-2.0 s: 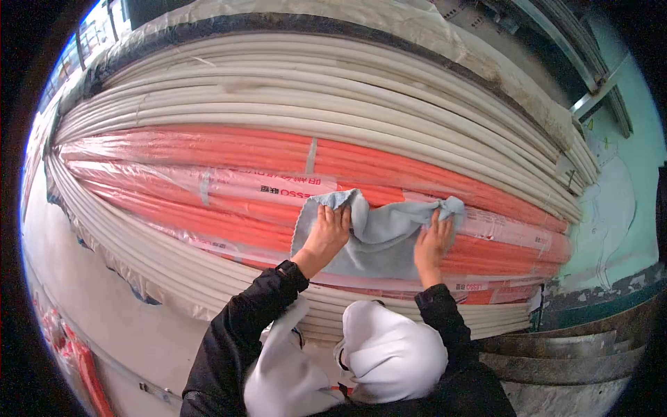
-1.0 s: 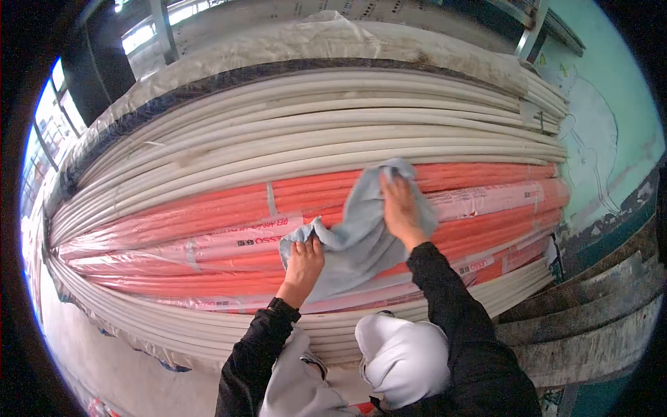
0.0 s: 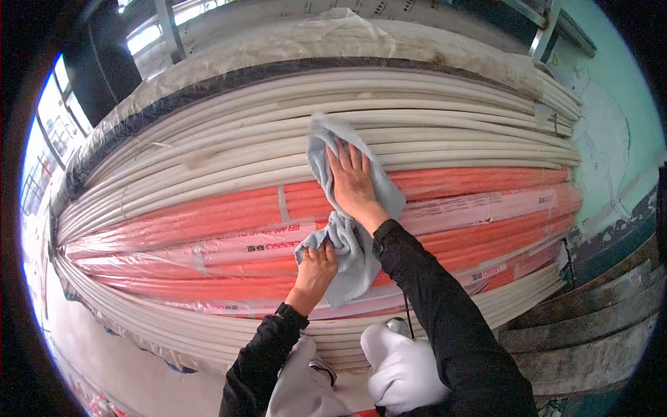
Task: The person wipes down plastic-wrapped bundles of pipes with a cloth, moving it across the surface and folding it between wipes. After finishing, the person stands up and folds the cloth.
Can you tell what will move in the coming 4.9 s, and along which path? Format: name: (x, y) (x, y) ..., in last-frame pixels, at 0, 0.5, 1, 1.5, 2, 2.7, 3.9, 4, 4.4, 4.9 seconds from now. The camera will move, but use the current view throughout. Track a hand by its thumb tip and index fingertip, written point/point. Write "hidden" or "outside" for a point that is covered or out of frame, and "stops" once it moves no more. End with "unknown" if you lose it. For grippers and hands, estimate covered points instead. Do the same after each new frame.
light blue-gray cloth: (352, 227) (377, 227) (372, 236) (364, 239) (379, 226) (380, 224) (279, 213) (285, 213) (305, 213) (318, 201)
left hand: (326, 259)/(323, 242) (325, 257)/(323, 239) (327, 254)/(325, 252) (323, 252)/(324, 254) (323, 250)/(322, 251) (332, 238)/(326, 230) (204, 192)/(200, 190) (215, 185)/(208, 181) (260, 197)/(258, 172) (301, 184)/(299, 160)
right hand: (336, 170)/(332, 145) (405, 170)/(408, 139) (396, 174)/(390, 141) (364, 184)/(349, 152) (422, 176)/(410, 153) (415, 172)/(408, 149) (323, 188)/(307, 170) (344, 186)/(336, 161) (368, 179)/(365, 153) (348, 184)/(330, 164)

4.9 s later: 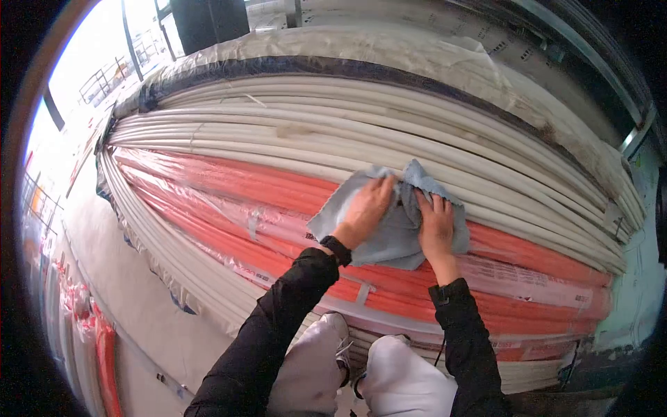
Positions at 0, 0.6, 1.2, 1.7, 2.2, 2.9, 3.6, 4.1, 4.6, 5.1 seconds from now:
light blue-gray cloth: (394, 221) (394, 216) (392, 219) (414, 214) (394, 212) (410, 212) (414, 217) (414, 211) (411, 214) (437, 227)
left hand: (384, 199)/(392, 175) (321, 175)/(316, 162) (346, 195)/(351, 169) (407, 188)/(415, 161) (361, 170)/(362, 145) (402, 197)/(416, 171) (371, 188)/(371, 157) (365, 182)/(361, 152) (378, 195)/(395, 167) (416, 217)/(437, 193)
right hand: (427, 216)/(418, 192) (471, 210)/(483, 192) (433, 206)/(438, 178) (460, 203)/(474, 182) (452, 204)/(466, 181) (430, 205)/(432, 180) (464, 206)/(478, 190) (471, 198)/(486, 183) (440, 203)/(447, 185) (504, 212)/(520, 202)

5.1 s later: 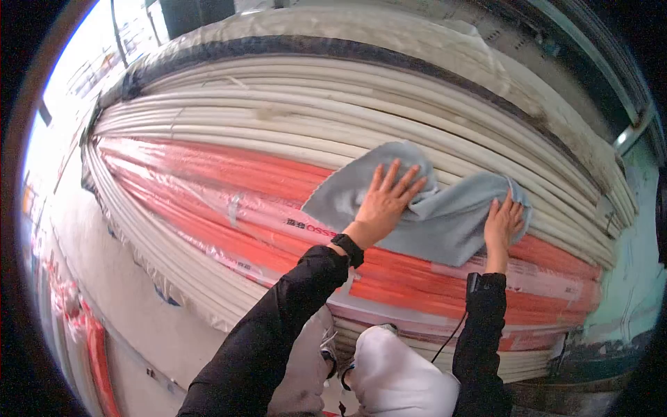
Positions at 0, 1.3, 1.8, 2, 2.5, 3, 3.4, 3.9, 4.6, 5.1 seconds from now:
light blue-gray cloth: (425, 214) (378, 219) (356, 202) (375, 206) (377, 202) (403, 214) (406, 230) (385, 222) (441, 244) (415, 247)
left hand: (403, 203)/(425, 178) (340, 217)/(333, 188) (334, 197)/(338, 168) (365, 198)/(376, 171) (329, 175)/(324, 143) (389, 216)/(394, 182) (389, 229)/(397, 204) (345, 210)/(353, 186) (412, 245)/(424, 228) (376, 247)/(381, 231)
right hand: (495, 200)/(512, 190) (423, 203)/(431, 177) (382, 199)/(378, 187) (398, 203)/(399, 187) (432, 199)/(449, 172) (459, 209)/(475, 184) (469, 222)/(495, 217) (414, 226)/(432, 209) (489, 244)/(498, 227) (466, 262)/(469, 247)

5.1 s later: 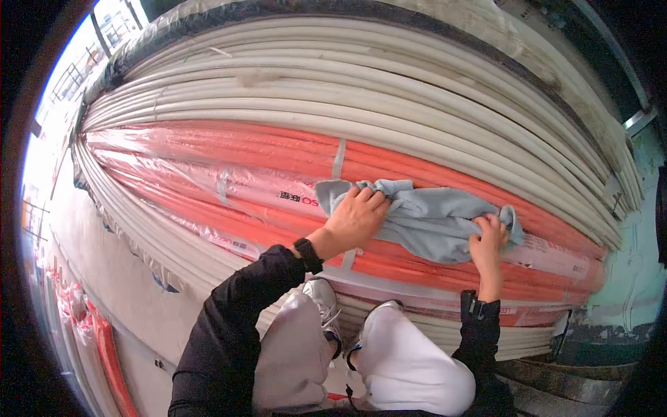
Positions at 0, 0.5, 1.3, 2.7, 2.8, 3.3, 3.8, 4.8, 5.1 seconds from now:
light blue-gray cloth: (422, 219) (367, 211) (412, 231) (387, 229) (400, 233) (429, 238) (380, 228) (357, 226) (356, 226)
left hand: (379, 219)/(385, 202) (308, 204)/(300, 178) (382, 258)/(392, 227) (351, 230)/(360, 193) (365, 233)/(373, 195) (392, 233)/(415, 210) (353, 232)/(368, 208) (315, 212)/(322, 187) (315, 214)/(321, 192)
right hand: (477, 235)/(479, 219) (393, 222)/(404, 210) (446, 228)/(450, 216) (419, 226)/(426, 212) (444, 229)/(451, 216) (491, 234)/(499, 224) (392, 243)/(398, 218) (390, 223)/(393, 216) (386, 231)/(387, 218)

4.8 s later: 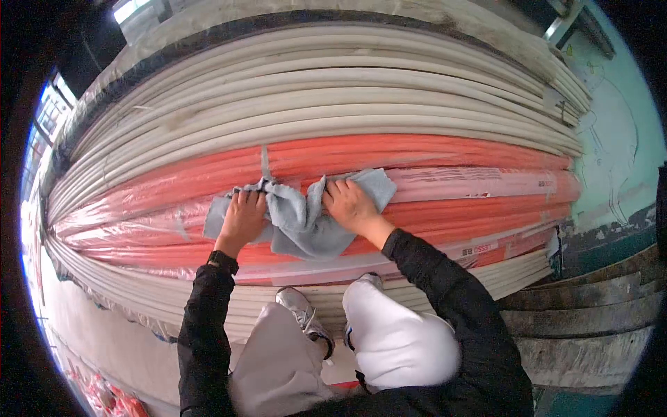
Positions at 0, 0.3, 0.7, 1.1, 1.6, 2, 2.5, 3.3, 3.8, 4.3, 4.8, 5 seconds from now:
light blue-gray cloth: (302, 216) (301, 216) (327, 216) (340, 207) (338, 204) (339, 202) (343, 211) (336, 210) (331, 204) (383, 203) (351, 210) (324, 212)
left hand: (263, 217)/(261, 193) (263, 219)/(261, 197) (309, 235)/(316, 218) (332, 215)/(334, 191) (332, 210)/(328, 189) (330, 209)/(328, 187) (325, 229)/(333, 206) (314, 236)/(318, 218) (303, 210)/(304, 194) (352, 224)/(356, 189) (334, 211)/(321, 189) (305, 204)/(295, 192)
right hand: (329, 203)/(330, 195) (328, 211)/(325, 199) (344, 228)/(341, 209) (347, 218)/(345, 188) (347, 206)/(342, 175) (344, 199)/(344, 179) (359, 207)/(362, 192) (352, 189)/(351, 175) (354, 190)/(350, 178) (464, 176)/(468, 168) (404, 182)/(409, 173) (351, 193)/(353, 178)

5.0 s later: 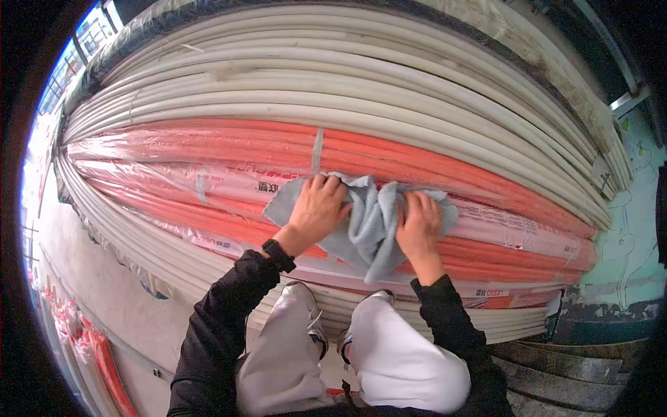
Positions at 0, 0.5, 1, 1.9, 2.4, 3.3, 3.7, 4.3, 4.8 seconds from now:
light blue-gray cloth: (367, 221) (368, 224) (382, 204) (322, 190) (305, 185) (283, 177) (288, 180) (272, 170) (321, 190)
left hand: (349, 206)/(342, 190) (346, 206)/(361, 190) (346, 168)/(351, 149) (301, 160)/(300, 130) (273, 162)/(272, 129) (241, 157)/(232, 137) (262, 168)/(256, 139) (216, 144)/(211, 134) (276, 177)/(277, 150)
right hand: (400, 209)/(407, 194) (418, 217)/(420, 198) (457, 198)/(470, 174) (360, 193)/(354, 168) (360, 198)/(356, 170) (358, 175)/(341, 151) (371, 178)/(353, 154) (346, 187)/(332, 161) (424, 201)/(411, 177)

